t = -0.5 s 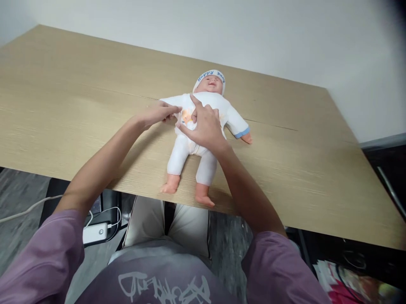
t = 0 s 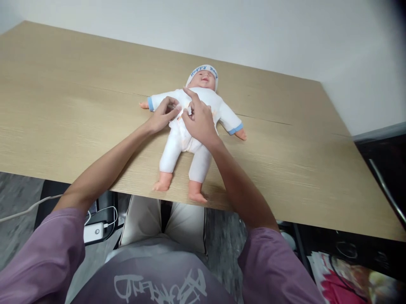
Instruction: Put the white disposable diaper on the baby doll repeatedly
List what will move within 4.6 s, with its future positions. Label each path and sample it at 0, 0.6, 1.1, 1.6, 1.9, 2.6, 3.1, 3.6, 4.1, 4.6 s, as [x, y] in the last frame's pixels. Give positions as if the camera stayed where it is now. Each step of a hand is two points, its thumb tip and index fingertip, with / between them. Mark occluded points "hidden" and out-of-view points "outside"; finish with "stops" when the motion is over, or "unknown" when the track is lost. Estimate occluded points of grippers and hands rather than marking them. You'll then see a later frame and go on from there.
baby doll in white outfit: [197, 111] [197, 111] [197, 111] [197, 111] [197, 111] [197, 111] [197, 111] [197, 111] [197, 114] [195, 263]
white disposable diaper: [189, 131] [189, 128] [192, 131] [193, 130] [193, 130] [194, 131] [194, 131] [194, 133] [197, 132] [227, 297]
left hand: [184, 103]/[177, 107] [178, 103]/[178, 109] [187, 145]/[175, 144] [188, 145]/[179, 146] [187, 147]/[178, 142] [187, 146]/[174, 134] [190, 142]/[188, 139] [175, 138]/[176, 137] [175, 113]/[171, 101] [151, 286]/[148, 258]
right hand: [187, 111]/[182, 91] [206, 115]/[198, 110] [196, 152]/[195, 150] [191, 152]/[192, 152] [190, 150]/[199, 147] [193, 147]/[202, 154] [196, 145]/[203, 152] [207, 156]/[209, 149] [215, 111]/[220, 106] [227, 238]/[212, 228]

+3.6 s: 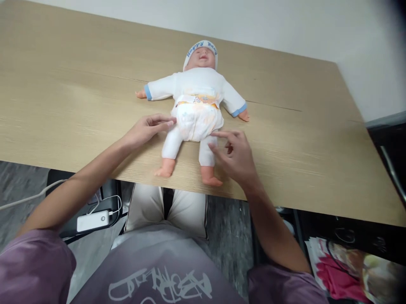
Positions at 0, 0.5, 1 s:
baby doll in white outfit: [198, 99] [200, 100] [198, 245]
white disposable diaper: [197, 119] [199, 120] [227, 275]
left hand: [177, 124]/[178, 124] [177, 99]/[172, 87] [155, 266]/[152, 241]
right hand: [210, 143]/[212, 136] [219, 96]/[225, 91] [229, 222]/[215, 213]

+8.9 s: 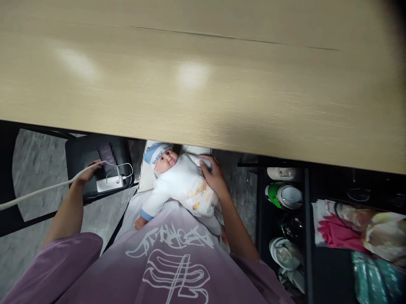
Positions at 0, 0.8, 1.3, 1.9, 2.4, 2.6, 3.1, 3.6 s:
dark smartphone: [107, 156] [107, 157] [106, 157] [105, 157] [89, 153] [89, 152] [95, 151] [108, 153]

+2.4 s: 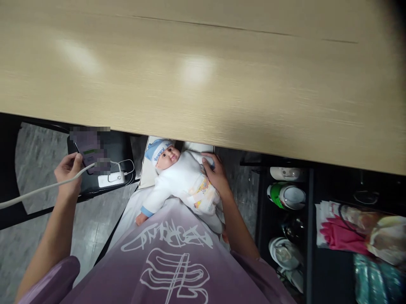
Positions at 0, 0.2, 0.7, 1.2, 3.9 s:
dark smartphone: [90, 149] [91, 147] [96, 147] [109, 148] [108, 149]
left hand: [82, 155]/[82, 155] [83, 153]/[83, 155] [89, 152]/[87, 152] [106, 146]/[105, 145] [157, 205]/[162, 202]
right hand: [204, 159]/[201, 155] [204, 159]/[201, 156] [204, 159]/[201, 156] [204, 159]/[201, 156] [211, 175]/[209, 176]

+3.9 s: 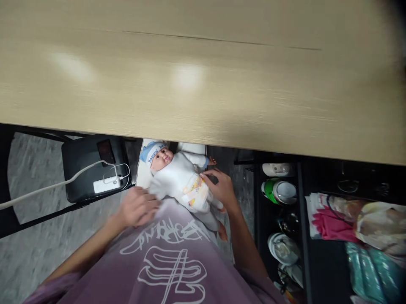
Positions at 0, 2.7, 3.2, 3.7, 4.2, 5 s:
baby doll in white outfit: [183, 182] [175, 189] [176, 189] [177, 191] [175, 194] [175, 214]
white disposable diaper: [196, 194] hidden [201, 174] [191, 173] stops
left hand: [152, 204]/[157, 201] [203, 217]/[215, 203] [204, 215]/[217, 202] [203, 218]/[220, 205] [207, 238]/[212, 214] [141, 215]/[136, 191]

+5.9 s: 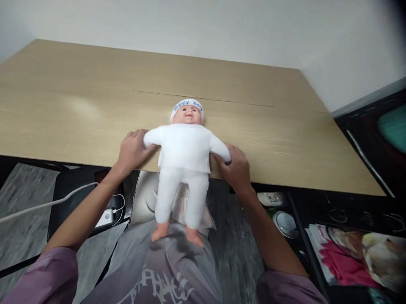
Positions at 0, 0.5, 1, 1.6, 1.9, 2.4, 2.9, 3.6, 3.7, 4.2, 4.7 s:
baby doll in white outfit: [185, 160] [183, 120] [184, 97] [185, 90] [184, 90] [183, 85] stops
white disposable diaper: [189, 207] [189, 207] [189, 207] [189, 207] [189, 207] [189, 207] [192, 205] [180, 193] [179, 194] [182, 192] [178, 170]
left hand: [155, 144]/[149, 136] [160, 112]/[152, 105] [164, 88]/[155, 84] [160, 87]/[152, 79] [154, 90]/[143, 82] [173, 155]/[175, 136] [196, 201]/[190, 199] [177, 204]/[174, 195] [175, 201]/[172, 195] [180, 204]/[173, 196] [155, 147]/[164, 141]
right hand: [215, 154]/[219, 145] [207, 117]/[212, 112] [204, 96]/[211, 90] [208, 96]/[214, 87] [209, 98]/[216, 86] [218, 143]/[225, 129] [198, 199]/[199, 197] [186, 201]/[190, 197] [184, 198]/[187, 192] [177, 178]/[180, 156] [168, 165]/[170, 147]

